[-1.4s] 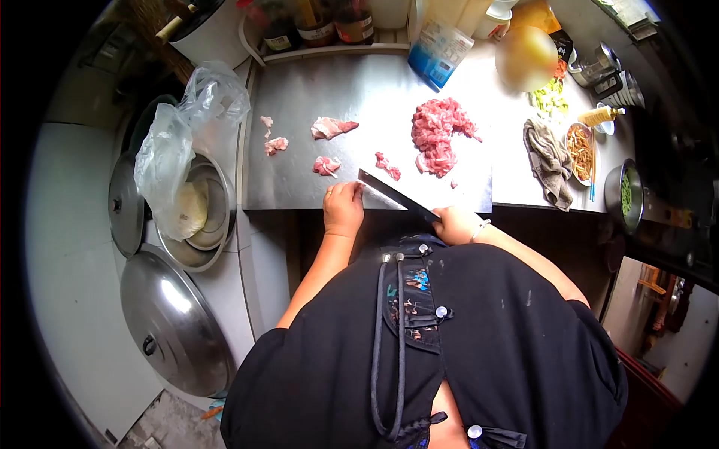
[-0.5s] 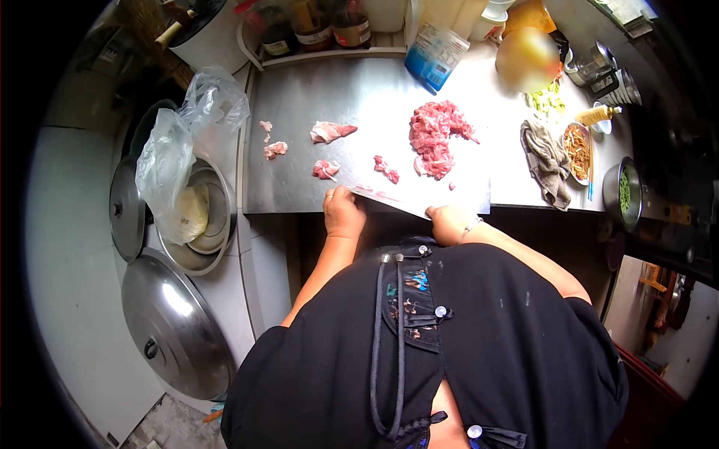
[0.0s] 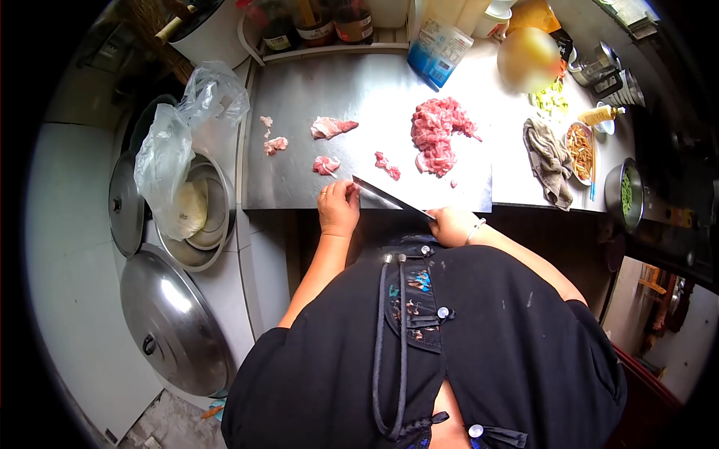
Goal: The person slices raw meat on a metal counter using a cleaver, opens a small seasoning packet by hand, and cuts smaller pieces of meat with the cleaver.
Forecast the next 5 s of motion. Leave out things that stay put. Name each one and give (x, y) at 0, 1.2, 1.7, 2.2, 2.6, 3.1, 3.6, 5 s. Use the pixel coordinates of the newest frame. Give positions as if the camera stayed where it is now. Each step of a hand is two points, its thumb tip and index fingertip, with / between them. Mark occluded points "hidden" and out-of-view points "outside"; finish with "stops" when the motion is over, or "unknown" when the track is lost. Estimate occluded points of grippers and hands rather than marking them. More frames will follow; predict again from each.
steel cleaver: (391, 199) (393, 194) (378, 193) (369, 187) (386, 177) (380, 193) (379, 192) (423, 199)
left hand: (357, 189)/(351, 187) (345, 189)/(342, 187) (344, 189)/(340, 186) (350, 190)/(347, 189) (343, 184)/(344, 178) (347, 188)/(345, 188) (348, 190)/(343, 188) (401, 171)/(399, 169)
right hand: (432, 225)/(429, 219) (438, 217)/(432, 210) (424, 219)/(418, 213) (417, 213)/(411, 208) (426, 206)/(426, 201) (423, 215)/(417, 208) (432, 218)/(424, 212) (454, 209)/(443, 190)

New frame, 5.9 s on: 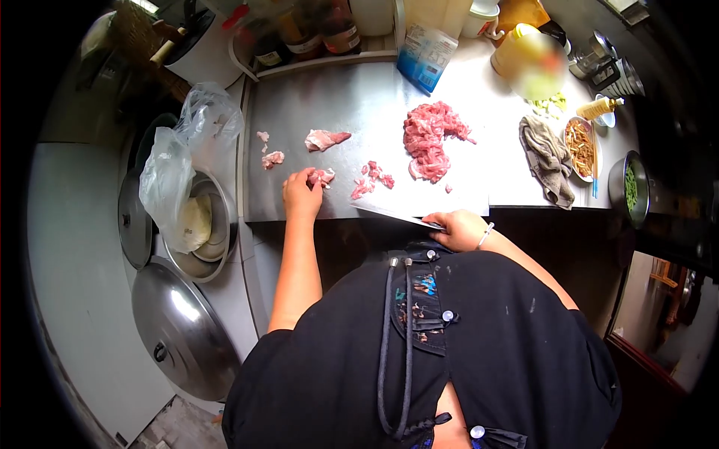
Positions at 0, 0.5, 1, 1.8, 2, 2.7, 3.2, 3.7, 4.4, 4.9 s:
steel cleaver: (390, 212) (389, 193) (388, 196) (387, 196) (382, 193) (367, 200) (351, 193) (388, 193) (358, 199) (388, 205)
pink fatty meat chunk: (321, 177) (320, 179) (323, 192) (351, 192) (352, 192) hidden hidden (353, 188) (350, 192) (348, 194)
left hand: (317, 181)/(312, 170) (314, 182)/(314, 171) (320, 199)/(317, 194) (352, 199)/(350, 197) (353, 202)/(353, 196) (353, 205)/(352, 197) (357, 207)/(356, 200) (347, 195)/(347, 191) stops
right hand: (434, 236)/(427, 222) (426, 221)/(423, 209) (425, 223)/(421, 211) (423, 225)/(420, 213) (420, 225)/(417, 214) (416, 218)/(411, 211) (397, 210)/(391, 204) (432, 221)/(426, 214) (406, 216)/(403, 212) (442, 231)/(435, 223)

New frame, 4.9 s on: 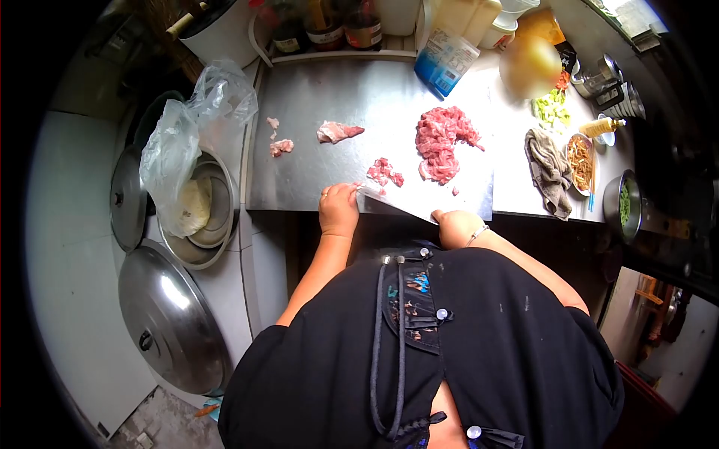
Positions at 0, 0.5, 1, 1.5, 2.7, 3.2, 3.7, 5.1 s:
steel cleaver: (397, 202) (384, 202) (370, 197) (372, 190) (386, 193) (386, 195) (366, 186) (393, 175)
pink fatty meat chunk: (357, 189) hidden hidden hidden hidden hidden hidden (369, 179)
left hand: (353, 194)/(355, 188) (351, 197)/(352, 191) (350, 198)/(349, 191) (358, 203)/(357, 197) (356, 186)/(347, 176) (354, 192)/(351, 180) (359, 191)/(359, 185) (370, 183)/(368, 175)
right hand: (449, 232)/(441, 224) (431, 226)/(424, 220) (421, 217)/(415, 211) (425, 214)/(418, 206) (434, 216)/(431, 212) (436, 220)/(432, 215) (412, 208)/(407, 202) (431, 208)/(428, 205)

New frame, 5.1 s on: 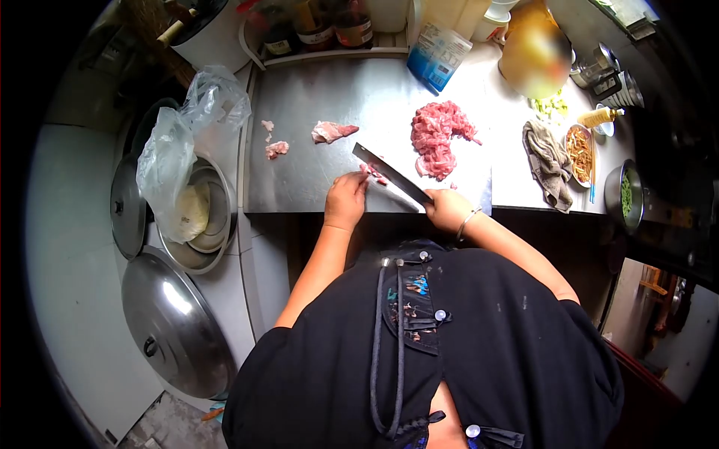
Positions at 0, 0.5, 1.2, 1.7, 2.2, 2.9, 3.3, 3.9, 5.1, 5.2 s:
steel cleaver: (389, 173) (377, 192) (371, 191) (347, 179) (377, 159) (385, 181) (382, 185) (376, 197) (388, 181) (384, 179)
pink fatty meat chunk: (365, 177) hidden hidden hidden (351, 184) (344, 184) (353, 188) hidden (364, 187) (365, 186)
left hand: (366, 182)/(364, 173) (358, 192)/(360, 187) (365, 194)/(366, 183) (363, 192)/(359, 183) (345, 184)/(344, 176) (340, 188)/(334, 191) (350, 189)/(348, 185) (357, 196)/(358, 185) stops
right hand: (428, 205)/(425, 202) (423, 214)/(419, 209) (420, 214)/(414, 206) (391, 199)/(388, 195) (410, 195)/(412, 193) (422, 213)/(420, 205) (422, 216)/(418, 208) (426, 217)/(418, 208) (429, 208)/(426, 206) (427, 208)/(424, 204)

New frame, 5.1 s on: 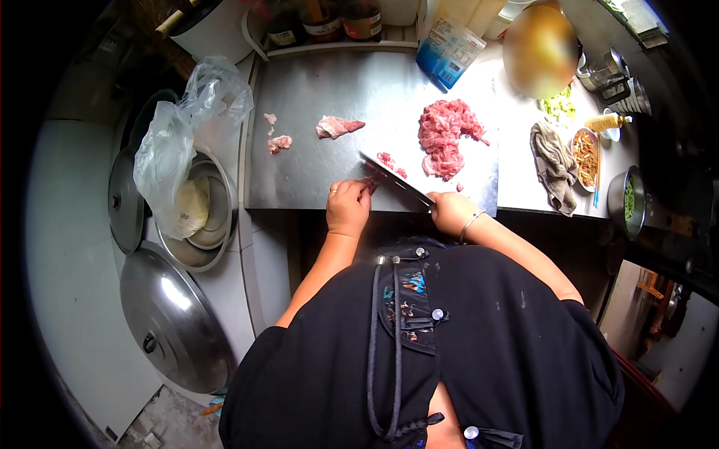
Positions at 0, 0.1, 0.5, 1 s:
steel cleaver: (394, 180) (390, 178) (388, 197) (363, 185)
right hand: (435, 209)/(432, 206) (434, 209)/(430, 204) (439, 224)/(432, 216) (410, 212)/(407, 207)

